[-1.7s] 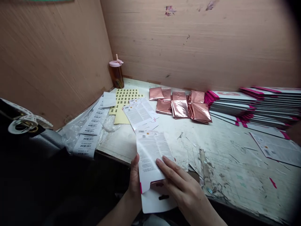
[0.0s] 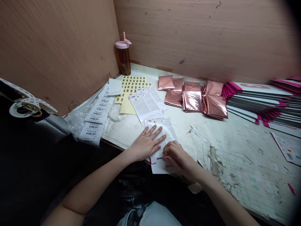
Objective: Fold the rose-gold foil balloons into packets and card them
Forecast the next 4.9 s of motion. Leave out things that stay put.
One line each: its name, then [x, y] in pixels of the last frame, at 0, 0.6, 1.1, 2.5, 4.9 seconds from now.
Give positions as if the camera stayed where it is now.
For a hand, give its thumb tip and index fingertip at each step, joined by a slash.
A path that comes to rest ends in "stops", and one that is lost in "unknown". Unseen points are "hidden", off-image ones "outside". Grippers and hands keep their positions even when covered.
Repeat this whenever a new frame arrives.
white printed card sleeve: [161, 144] [163, 145] [159, 149] [164, 138] outside
left hand: [161, 147]/[166, 136] [161, 148]/[168, 140] [153, 175]/[163, 170] [150, 152]/[144, 145] [152, 114]/[135, 105]
right hand: [166, 154]/[165, 158] [184, 188]/[183, 194] [171, 178]/[161, 165] [170, 155]/[178, 153] outside

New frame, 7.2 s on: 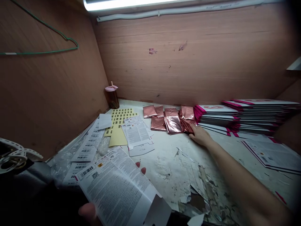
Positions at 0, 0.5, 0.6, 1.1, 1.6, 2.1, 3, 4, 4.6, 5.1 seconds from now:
white printed card sleeve: [123, 191] [141, 194] [145, 191] [143, 191] [146, 190] [157, 196] [161, 191] [161, 191] [162, 192] [162, 189]
bundle of folded rose-gold foil balloons: [188, 126] [197, 126] [211, 150] outside outside [169, 224] hidden hidden hidden hidden
left hand: [83, 206]/[122, 158] [107, 177]/[139, 158] [111, 170]/[141, 155] [114, 168]/[143, 155] [121, 168]/[148, 160] [135, 173]/[165, 170] [170, 193]/[176, 178] [170, 192]/[175, 177] unknown
right hand: [189, 133]/[188, 124] [201, 133]/[197, 126] [206, 158]/[201, 142] outside outside/[179, 217] [178, 216]/[174, 225] [178, 206]/[174, 208] [176, 199]/[177, 204] [176, 201]/[177, 206] outside

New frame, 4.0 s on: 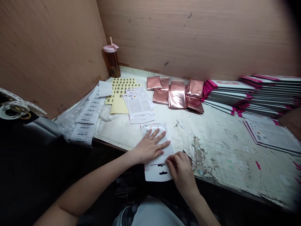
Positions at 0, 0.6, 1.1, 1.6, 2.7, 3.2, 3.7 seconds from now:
white printed card sleeve: [157, 151] [158, 151] [159, 149] [159, 144] [183, 149] [292, 126] [261, 127]
right hand: [169, 157]/[169, 160] [168, 158]/[169, 161] [174, 182]/[167, 173] [168, 158]/[172, 157] [193, 173]/[186, 179] [289, 122]/[277, 137] outside

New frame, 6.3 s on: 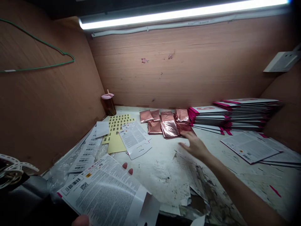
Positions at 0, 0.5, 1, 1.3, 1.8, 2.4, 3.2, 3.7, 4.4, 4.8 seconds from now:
white printed card sleeve: hidden hidden [146, 201] [148, 213] [161, 202] [160, 188] [160, 189] [160, 189] [160, 189] [159, 184]
bundle of folded rose-gold foil balloons: [185, 130] [185, 130] outside outside hidden hidden hidden hidden hidden hidden
right hand: [181, 144]/[177, 137] [189, 132]/[185, 129] outside outside outside [178, 196]/[176, 198] [175, 191]/[174, 195] [180, 197]/[176, 194] [177, 198]/[178, 204] [187, 225]/[177, 214]

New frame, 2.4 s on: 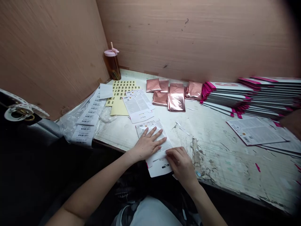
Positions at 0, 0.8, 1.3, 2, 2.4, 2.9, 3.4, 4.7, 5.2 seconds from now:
white printed card sleeve: [155, 148] [155, 148] [155, 148] [155, 148] [155, 145] [152, 138] [153, 135] [242, 127] [244, 128]
left hand: [161, 147]/[166, 139] [161, 148]/[167, 140] [161, 148]/[167, 140] [161, 147]/[167, 139] [164, 173]/[165, 160] [145, 156]/[145, 160] [147, 158]/[147, 158] [149, 144]/[149, 139] [145, 142]/[144, 135]
right hand: [169, 155]/[167, 156] [168, 151]/[165, 153] [171, 155]/[168, 153] [168, 156]/[167, 160] [172, 172]/[165, 165] [165, 156]/[164, 159] [155, 156]/[155, 159] [247, 141]/[247, 146] [271, 125]/[275, 126]

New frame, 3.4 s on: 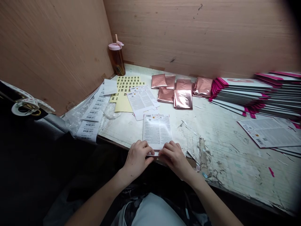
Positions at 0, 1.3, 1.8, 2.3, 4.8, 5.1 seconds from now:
white printed card sleeve: [158, 133] [270, 128] [263, 127] [281, 128] [289, 122] [289, 122]
white printed card sleeve: [142, 103] [142, 103] [142, 103] [140, 99] hidden [131, 141]
bundle of folded rose-gold foil balloons: [183, 99] [183, 99] [183, 99] [183, 99] [184, 117] [157, 168]
left hand: [151, 156]/[151, 155] [154, 143]/[153, 137] [150, 140]/[148, 133] [149, 108]/[129, 98] unknown
right hand: [159, 154]/[160, 157] [263, 143]/[262, 148] [291, 125]/[295, 127] [262, 126]/[269, 120] [180, 123]/[176, 109] [182, 195]/[159, 178]

